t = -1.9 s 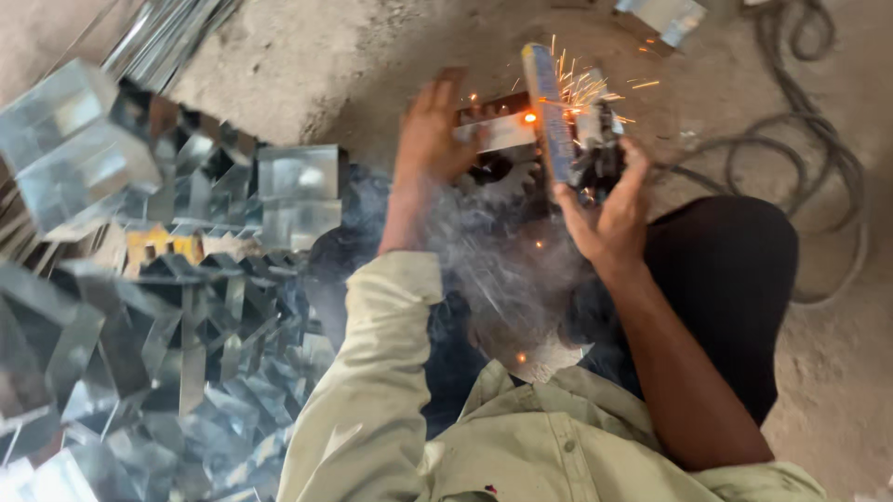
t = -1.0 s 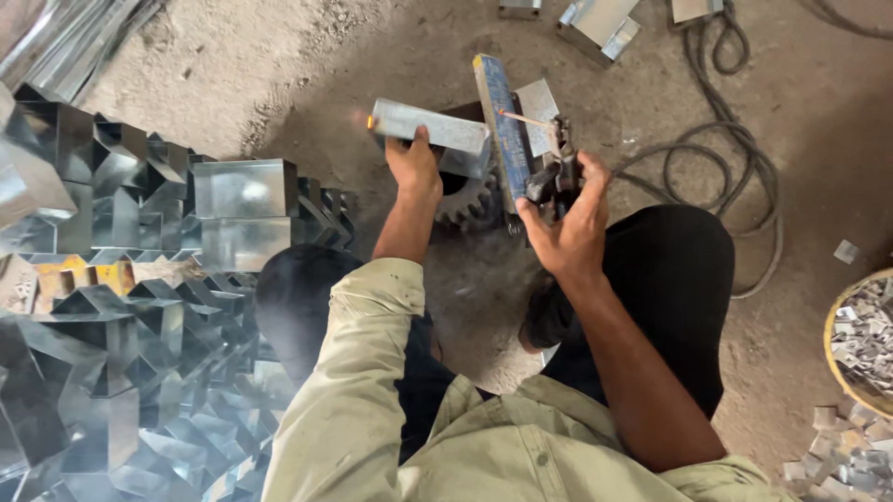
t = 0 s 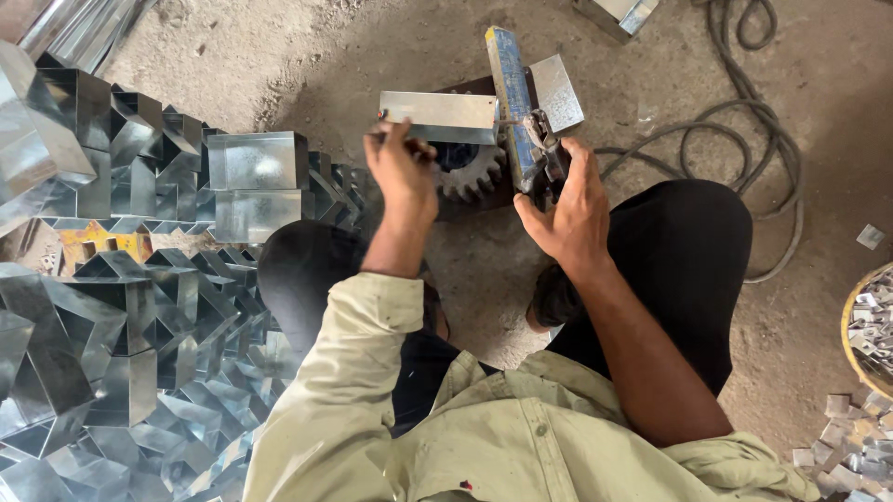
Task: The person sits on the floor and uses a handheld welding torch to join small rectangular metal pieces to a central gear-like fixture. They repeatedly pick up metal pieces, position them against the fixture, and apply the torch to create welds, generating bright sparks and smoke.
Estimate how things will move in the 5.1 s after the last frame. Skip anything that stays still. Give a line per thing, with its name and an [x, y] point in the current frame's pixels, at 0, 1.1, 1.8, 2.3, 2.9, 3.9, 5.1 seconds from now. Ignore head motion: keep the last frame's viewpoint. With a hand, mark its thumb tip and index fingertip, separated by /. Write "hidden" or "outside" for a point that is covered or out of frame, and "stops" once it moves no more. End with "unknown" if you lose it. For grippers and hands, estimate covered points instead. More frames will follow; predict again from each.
black welding electrode holder: [550, 156] [544, 160] [570, 152] [568, 148] [576, 147] [580, 138] [557, 161]
folded galvanized metal piece: [438, 114] [437, 118] [436, 120] [436, 121] [400, 85] [402, 58] hidden
left hand: [406, 123]/[393, 129] [384, 122]/[372, 127] [386, 130]/[376, 130] [425, 134]/[423, 131] [407, 110]/[406, 111] [360, 82]/[372, 86] [316, 101]/[316, 74]
right hand: [519, 194]/[564, 139] [518, 194]/[558, 146] [532, 182]/[576, 144] [531, 183]/[582, 139] [536, 179]/[592, 134] [541, 173]/[600, 125] [525, 196]/[586, 139]

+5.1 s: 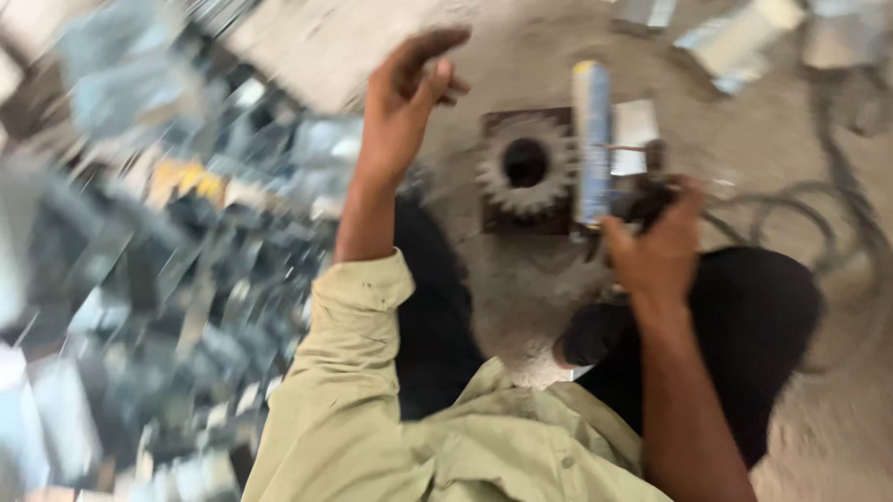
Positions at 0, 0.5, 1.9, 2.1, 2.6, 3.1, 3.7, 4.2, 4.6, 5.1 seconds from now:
black welding electrode holder: [647, 192] [588, 194] [601, 210] [604, 209] [623, 199] [640, 205] [626, 203] [632, 199] [625, 200] [622, 202]
folded galvanized metal piece: hidden [315, 330] [337, 326] [338, 341] [429, 106] [531, 148] stops
left hand: [441, 75]/[448, 51] [319, 323]/[301, 327] [344, 342]/[322, 345] [325, 346]/[310, 339] [418, 107]/[388, 77] [529, 142]/[544, 123] [490, 73]/[491, 40] [468, 46]/[460, 27] [470, 44]/[460, 25] [476, 45]/[460, 22]
right hand: [603, 218]/[685, 179] [569, 230]/[604, 193] [569, 238]/[626, 190] [570, 238]/[629, 191] [585, 227]/[649, 188] [594, 224]/[661, 193] [588, 228]/[645, 190] [592, 224]/[650, 187] [588, 224]/[644, 185] [589, 226]/[638, 191]

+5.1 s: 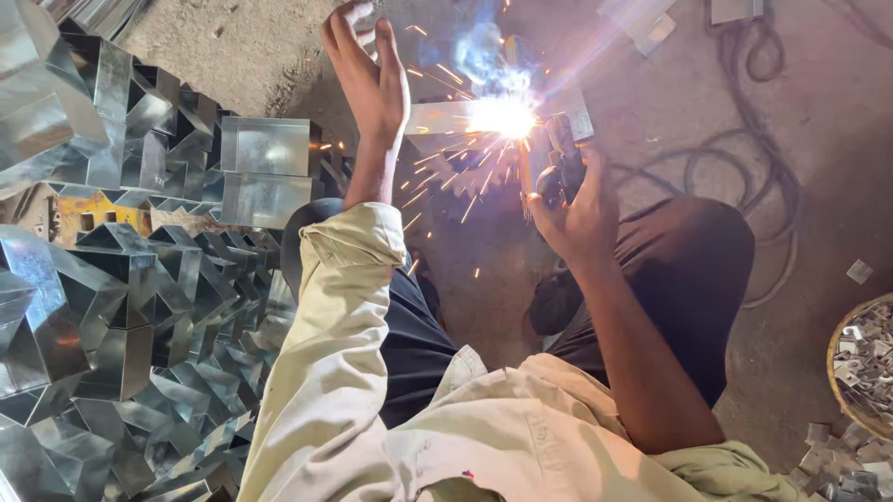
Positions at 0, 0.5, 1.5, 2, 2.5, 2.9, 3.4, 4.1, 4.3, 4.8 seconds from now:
black welding electrode holder: [562, 162] [587, 147] [601, 154] [562, 155] [564, 153] [566, 151] [565, 151] [582, 152] stops
folded galvanized metal piece: [458, 124] [458, 121] [456, 121] [460, 133] [459, 134] [459, 134] [459, 134] [467, 134] [473, 114] [466, 139]
left hand: [382, 22]/outside [452, 135]/[458, 141] [438, 103]/[445, 93] [448, 108]/[458, 97] [439, 78]/[438, 57] [441, 76]/[442, 61] [443, 70]/[443, 57] [464, 163]/[462, 118] [467, 149]/[464, 132] [443, 125]/[444, 107]
right hand: [535, 193]/[575, 147] [544, 180]/[602, 138] [552, 181]/[621, 142] [524, 185]/[576, 143] [533, 182]/[587, 141] [529, 182]/[587, 141] [533, 180]/[580, 139] [540, 176]/[601, 141] [542, 175]/[602, 144] [538, 181]/[601, 143]

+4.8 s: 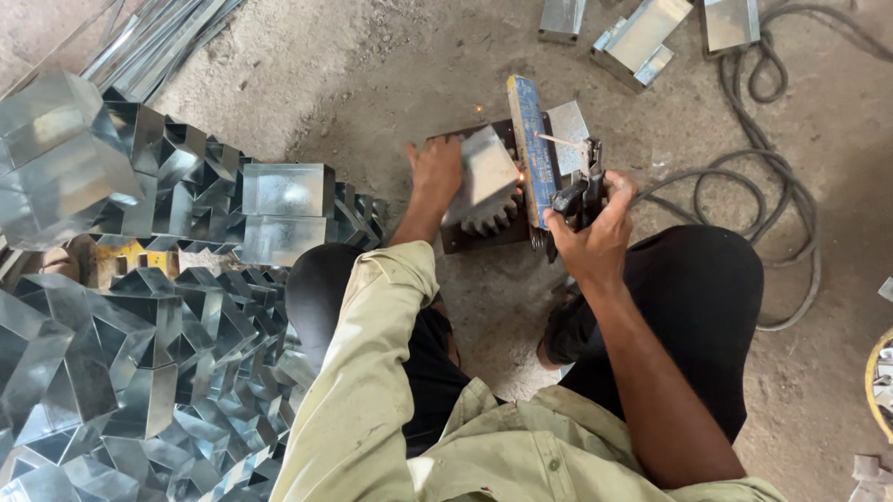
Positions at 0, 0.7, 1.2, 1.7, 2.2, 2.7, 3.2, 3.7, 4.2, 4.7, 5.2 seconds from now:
black welding electrode holder: [589, 185] [577, 185] [574, 185] [578, 185] [577, 187] [579, 185] [606, 175] [602, 179] [596, 190] [567, 193] [566, 191]
folded galvanized metal piece: [477, 173] [474, 143] [478, 144] [482, 142] [480, 145] [481, 142] [477, 141] [480, 139] [471, 182] [475, 166] [475, 162]
left hand: [455, 160]/[456, 144] [471, 158]/[476, 146] [469, 152]/[471, 135] [467, 145]/[451, 111] [457, 143]/[446, 108] [452, 139]/[447, 103] [469, 145]/[451, 139] [477, 139]/[472, 132] [466, 161]/[472, 155] [469, 147]/[469, 138] [449, 104]/[446, 100]
right hand: [546, 211]/[605, 173] [544, 211]/[592, 172] [543, 214]/[587, 173] [544, 212]/[592, 172] [542, 215]/[591, 172] [548, 212]/[588, 173] [563, 197]/[613, 166] [559, 203]/[616, 168] [553, 212]/[613, 176] [534, 222]/[584, 180] [537, 216]/[589, 177]

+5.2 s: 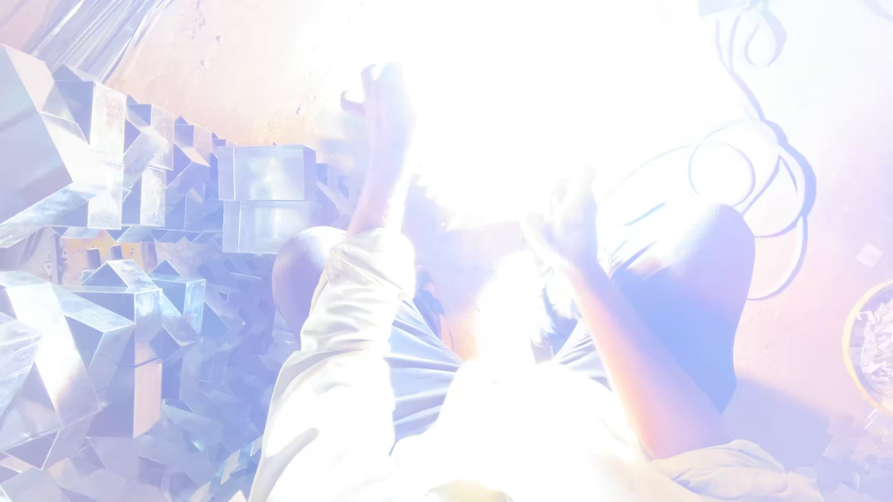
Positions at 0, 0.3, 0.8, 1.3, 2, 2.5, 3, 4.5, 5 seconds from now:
black welding electrode holder: [545, 173] [545, 172] [552, 167] [566, 162] [587, 161] [566, 162] [536, 174] [566, 152] [544, 156]
folded galvanized metal piece: [452, 146] [452, 143] [452, 143] [452, 143] [452, 117] hidden hidden hidden hidden
left hand: [423, 86]/[419, 81] [419, 88]/[415, 82] [427, 87]/[419, 77] [412, 75]/[403, 55] [418, 131]/[431, 98] [323, 43]/[284, 10] [323, 331]/[286, 330] [443, 112]/[451, 90] [448, 146]/[448, 86]
right hand: [517, 199]/[568, 158] [515, 201]/[562, 157] [521, 201]/[562, 157] [532, 192]/[577, 157] [546, 183]/[603, 148] [528, 182]/[585, 143] [506, 201]/[553, 152] [524, 181]/[569, 154] [515, 191]/[556, 146]

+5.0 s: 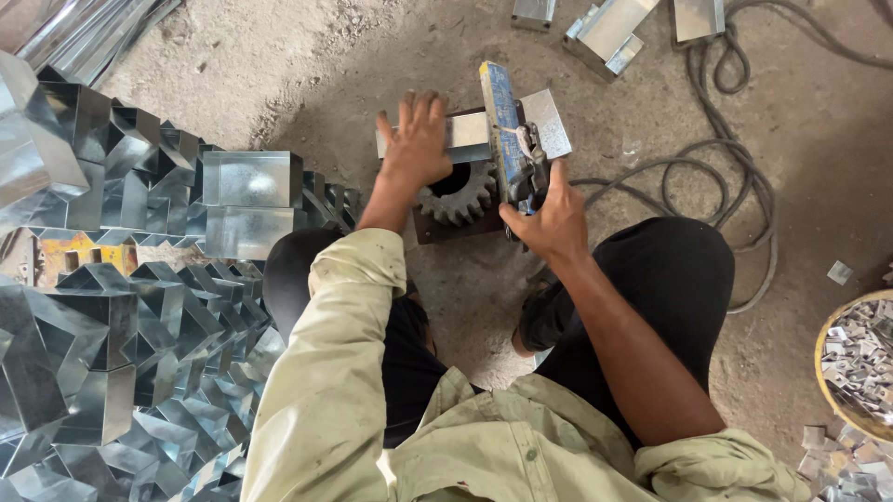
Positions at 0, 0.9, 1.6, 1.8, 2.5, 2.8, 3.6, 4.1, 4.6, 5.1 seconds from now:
black welding electrode holder: [533, 170] [533, 169] [543, 164] [546, 162] [562, 157] [560, 160] [541, 165] [535, 171] stops
folded galvanized metal piece: [438, 138] [441, 139] [441, 139] [441, 139] [435, 123] [450, 148] stops
left hand: [439, 156]/[441, 97] [389, 100]/[392, 64] [379, 75]/[367, 51] [377, 96]/[376, 90] [432, 121]/[421, 114] [440, 138]/[443, 138] [439, 161]/[452, 128] [440, 152]/[435, 102] [412, 126]/[408, 79] [410, 108]/[393, 59]
right hand: [504, 204]/[545, 162] [508, 209]/[542, 166] [508, 205]/[540, 171] [516, 192]/[551, 169] [522, 193]/[565, 171] [523, 191]/[564, 169] [508, 200]/[554, 160] [510, 204]/[555, 170] [515, 206]/[533, 178] [512, 208]/[547, 182]

